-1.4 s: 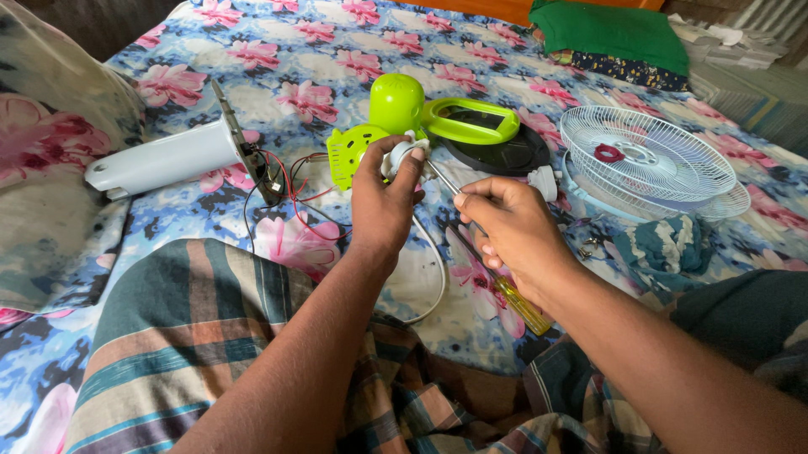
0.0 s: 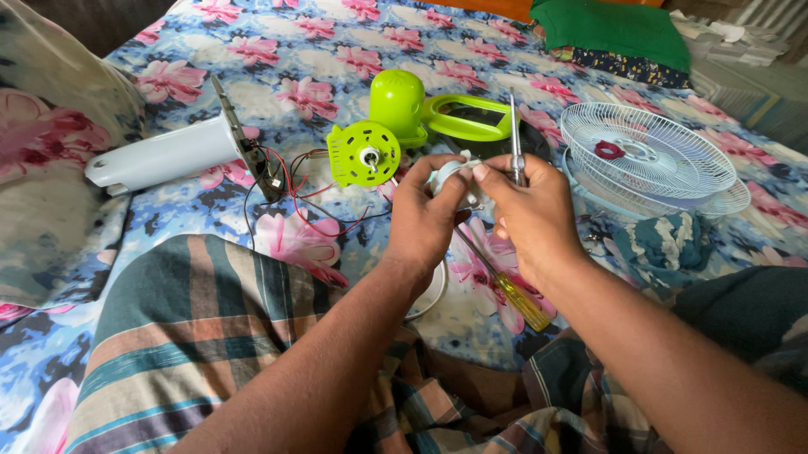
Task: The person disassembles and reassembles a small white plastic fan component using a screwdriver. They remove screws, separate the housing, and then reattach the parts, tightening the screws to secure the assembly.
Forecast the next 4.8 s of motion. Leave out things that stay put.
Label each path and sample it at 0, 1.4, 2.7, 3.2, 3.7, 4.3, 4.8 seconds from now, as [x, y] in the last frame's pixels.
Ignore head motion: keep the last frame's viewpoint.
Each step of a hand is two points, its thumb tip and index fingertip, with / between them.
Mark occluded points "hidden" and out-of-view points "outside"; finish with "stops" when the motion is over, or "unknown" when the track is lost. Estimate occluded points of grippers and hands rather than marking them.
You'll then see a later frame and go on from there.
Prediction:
small white plastic fan gearbox: [456, 177] [393, 146] [395, 144] stops
slim silver tester screwdriver: [516, 151] [459, 184] [459, 179] [461, 187] [458, 184] [462, 192] [458, 185]
left hand: [464, 174]/[465, 164] [400, 140]/[395, 129] [403, 140]/[397, 129] [406, 140]/[398, 130] [410, 140]/[402, 129] stops
right hand: [480, 170]/[481, 173] [462, 192]/[455, 177] [466, 182]/[460, 176] [473, 179]/[456, 180] [462, 190]/[455, 192] [462, 185]/[455, 201] [458, 187]/[457, 195]

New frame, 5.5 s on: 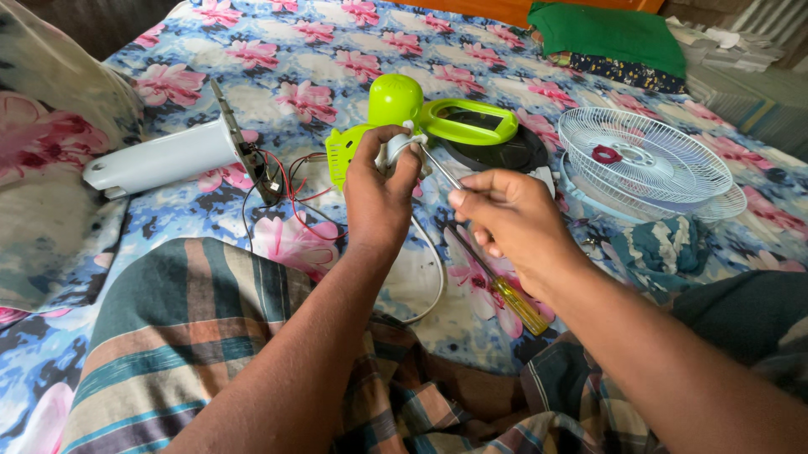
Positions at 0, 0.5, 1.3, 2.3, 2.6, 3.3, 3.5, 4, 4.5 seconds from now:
small white plastic fan gearbox: [403, 149] [404, 145] [415, 148] [431, 167] [432, 169] [464, 169] [470, 166] [471, 167] [346, 163]
slim silver tester screwdriver: [460, 190] [467, 198] [459, 185] [484, 210] [500, 214] [513, 180] [525, 159] [530, 151] [478, 257]
left hand: [416, 146]/[408, 136] [415, 143]/[408, 132] [425, 147]/[421, 134] [435, 164]/[434, 152] [409, 163]/[406, 153] [463, 191]/[454, 174] [472, 195]/[446, 134] [468, 187]/[474, 143] [328, 149]/[330, 144]
right hand: [458, 193]/[456, 195] [465, 181]/[446, 195] [460, 190]/[453, 200] [472, 176]/[459, 195] [471, 191]/[473, 197] [480, 182]/[485, 170] [481, 175]/[494, 144] [479, 184]/[493, 145] [477, 266]/[464, 245]

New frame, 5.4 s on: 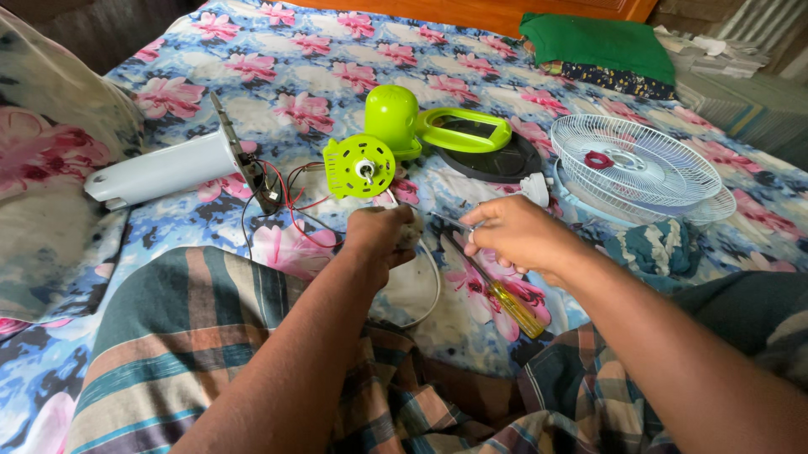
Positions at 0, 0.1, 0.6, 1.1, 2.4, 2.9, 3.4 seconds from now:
small white plastic fan gearbox: [407, 232] [415, 233] [424, 241] [425, 243] stops
left hand: [412, 210]/[409, 213] [421, 216]/[418, 220] [430, 221]/[426, 227] [432, 223]/[429, 229] [429, 224]/[427, 240] stops

